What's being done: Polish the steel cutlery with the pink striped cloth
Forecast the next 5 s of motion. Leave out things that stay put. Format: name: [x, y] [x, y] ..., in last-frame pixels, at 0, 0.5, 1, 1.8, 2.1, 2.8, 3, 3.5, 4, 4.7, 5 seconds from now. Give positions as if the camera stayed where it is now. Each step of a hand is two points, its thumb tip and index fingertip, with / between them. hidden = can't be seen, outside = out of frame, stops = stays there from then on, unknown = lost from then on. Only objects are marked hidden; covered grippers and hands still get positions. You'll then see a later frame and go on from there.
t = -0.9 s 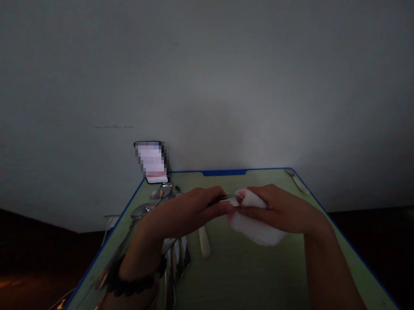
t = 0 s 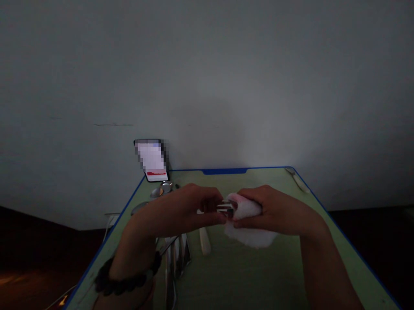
pink and white striped cloth: [249, 224] [246, 227] [248, 226] [265, 237] [256, 231] [259, 227] [257, 226] [250, 226] [266, 227] [247, 242] [247, 230]
white-handled fork: [233, 207] [230, 203] [233, 203] [237, 209] [234, 209] [231, 203] [230, 202] [229, 198] [239, 190] [228, 208] [229, 200]
left hand: [227, 218]/[223, 214] [230, 209]/[224, 217] [224, 200]/[216, 212] [226, 220]/[234, 200] [233, 219]/[233, 213] [218, 210]/[217, 208] [219, 195]/[212, 210] [218, 192]/[208, 204] [204, 194]/[213, 166] [224, 231]/[232, 201] [225, 219]/[235, 192]
right hand: [236, 228]/[235, 214] [233, 224]/[230, 223] [233, 220]/[231, 218] [244, 226]/[244, 226] [242, 223]/[240, 220] [243, 221]/[242, 220] [243, 216]/[245, 218] [232, 211]/[234, 211] [252, 206]/[249, 211] [242, 233]/[227, 216] [235, 215]/[227, 212]

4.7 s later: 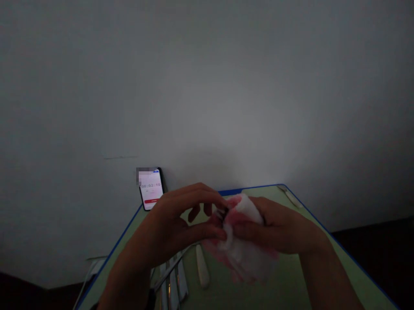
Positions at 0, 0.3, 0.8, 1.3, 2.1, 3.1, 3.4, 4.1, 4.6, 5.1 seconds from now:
pink and white striped cloth: [242, 242] [243, 234] [243, 227] [245, 228] [245, 233] [244, 236] [237, 241] [250, 237] [245, 235] [244, 238]
white-handled fork: [225, 214] [226, 210] [227, 204] [229, 203] [228, 204] [228, 210] [226, 210] [222, 212] [215, 209] [220, 203]
left hand: [223, 232]/[228, 208] [224, 226]/[230, 203] [219, 219]/[220, 224] [220, 217]/[225, 211] [219, 215]/[223, 210] [219, 216]/[226, 208] [225, 211]/[216, 221] [209, 207]/[201, 222] [210, 204]/[203, 219] [227, 206]/[216, 222]
right hand: [237, 233]/[225, 223] [231, 221]/[226, 222] [232, 215]/[232, 218] [232, 213]/[231, 218] [231, 214]/[235, 224] [233, 221]/[231, 223] [231, 224]/[226, 224] [233, 228]/[235, 231] [231, 224]/[229, 225] [230, 222]/[232, 226]

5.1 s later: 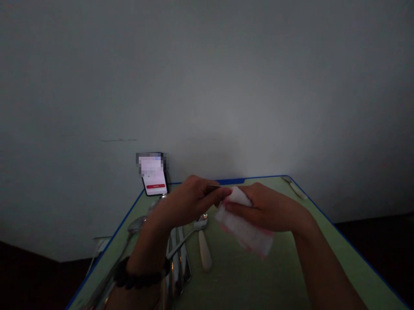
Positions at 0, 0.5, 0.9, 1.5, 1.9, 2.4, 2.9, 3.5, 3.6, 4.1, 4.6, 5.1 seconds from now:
pink and white striped cloth: [243, 222] [251, 218] [252, 211] [233, 215] [233, 215] [241, 216] [242, 215] [242, 214] [242, 214] [242, 213] [242, 213] [230, 216]
white-handled fork: [220, 187] [216, 191] [206, 186] [227, 192] [276, 182] [285, 192] [286, 188] [291, 188] stops
left hand: [227, 190]/[215, 206] [209, 187]/[201, 203] [198, 182]/[195, 195] [220, 185]/[214, 195] [231, 192]/[227, 201] [248, 225]/[241, 228] [249, 224]/[242, 227] [250, 224]/[241, 227] [250, 224]/[241, 227] [249, 224]/[241, 227] [250, 224]/[242, 227] [205, 218]/[201, 218]
right hand: [230, 206]/[232, 211] [238, 206]/[234, 208] [243, 194]/[246, 207] [237, 198]/[236, 212] [284, 191]/[279, 193] [296, 203]/[290, 191] [291, 197]/[286, 192] [296, 197]/[296, 187] [299, 197]/[301, 189] [299, 197]/[299, 191] [299, 196]/[298, 190] [236, 237]/[229, 219]

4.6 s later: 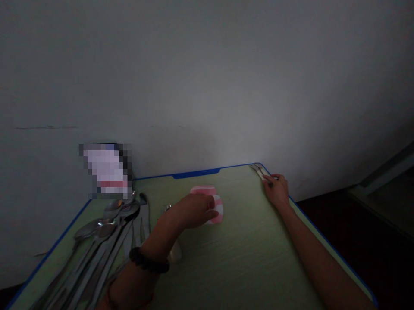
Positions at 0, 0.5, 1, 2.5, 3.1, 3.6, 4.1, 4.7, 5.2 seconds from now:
pink and white striped cloth: [209, 204] [195, 209] [195, 195] [215, 191] [208, 188] [207, 191] [203, 189] [206, 197] [202, 202]
white-handled fork: [175, 249] [175, 249] [175, 249] [180, 214] [178, 203] [178, 202] [185, 204] [181, 207] [182, 206]
long steel spoon: [120, 253] [120, 253] [123, 255] [133, 230] stops
left hand: [217, 213]/[210, 217] [165, 214]/[163, 214] [145, 239]/[149, 234] [185, 212]/[188, 221] [181, 208]/[185, 207] [182, 208]/[184, 206] [184, 209]/[189, 211] [184, 211]/[186, 206] [188, 214]/[191, 213]
right hand: [266, 182]/[266, 176] [202, 228]/[195, 212] [194, 213]/[193, 197] [226, 185]/[221, 184] [223, 177]/[208, 182] [218, 180]/[211, 182] [224, 180]/[214, 183] [214, 184]/[208, 187] [208, 197]/[202, 191]

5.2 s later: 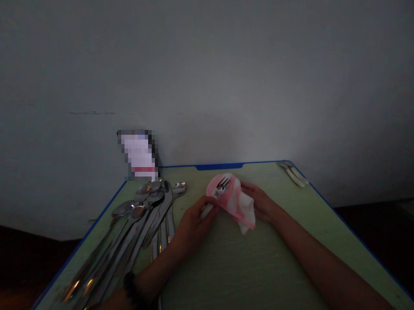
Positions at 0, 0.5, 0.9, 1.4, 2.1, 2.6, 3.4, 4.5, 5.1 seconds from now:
pink and white striped cloth: [233, 198] [231, 198] [231, 200] [231, 201] [227, 197] [230, 198] [234, 186] [230, 187] [233, 183]
white-handled fork: [213, 201] [217, 202] [220, 206] [220, 203] [220, 206] [221, 197] [220, 197] [224, 209] [225, 206]
left hand: [217, 209]/[219, 208] [216, 215]/[220, 215] [221, 216]/[218, 211] [220, 211]/[228, 210] [223, 211]/[230, 208] [219, 208]/[224, 210] [220, 209]/[223, 213] [225, 217]/[230, 217] [225, 216]/[227, 218]
right hand: [239, 193]/[232, 185] [237, 197]/[231, 184] [234, 198]/[231, 191] [234, 190]/[231, 188] [234, 189]/[231, 191] [231, 199]/[227, 189] [248, 177]/[239, 179] [232, 196]/[229, 190] [237, 187]/[231, 193]

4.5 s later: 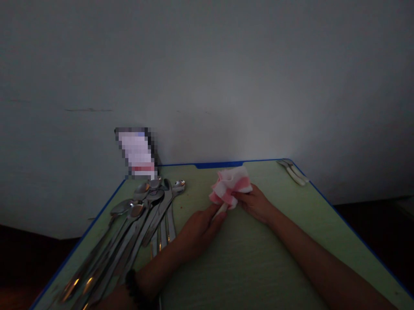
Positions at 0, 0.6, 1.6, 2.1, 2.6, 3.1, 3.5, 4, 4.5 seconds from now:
pink and white striped cloth: [230, 186] [233, 182] [236, 179] [233, 177] [235, 192] [232, 195] [232, 196] [232, 194] [236, 185]
white-handled fork: [224, 208] [225, 204] [225, 200] [222, 194] [227, 206] [224, 205] [221, 208] [222, 207] [222, 193]
left hand: [225, 216]/[230, 216] [225, 215]/[228, 217] [220, 211]/[218, 222] [217, 208]/[218, 218] [225, 217]/[229, 211] [222, 212]/[230, 211] [223, 211]/[229, 212] [224, 213]/[229, 211] [218, 208]/[221, 212]
right hand: [232, 195]/[230, 189] [237, 185]/[231, 191] [238, 184]/[238, 178] [242, 183]/[241, 178] [241, 181]/[234, 186] [235, 195]/[233, 189] [236, 186]/[233, 186] [238, 183]/[234, 183] [247, 176]/[239, 176]

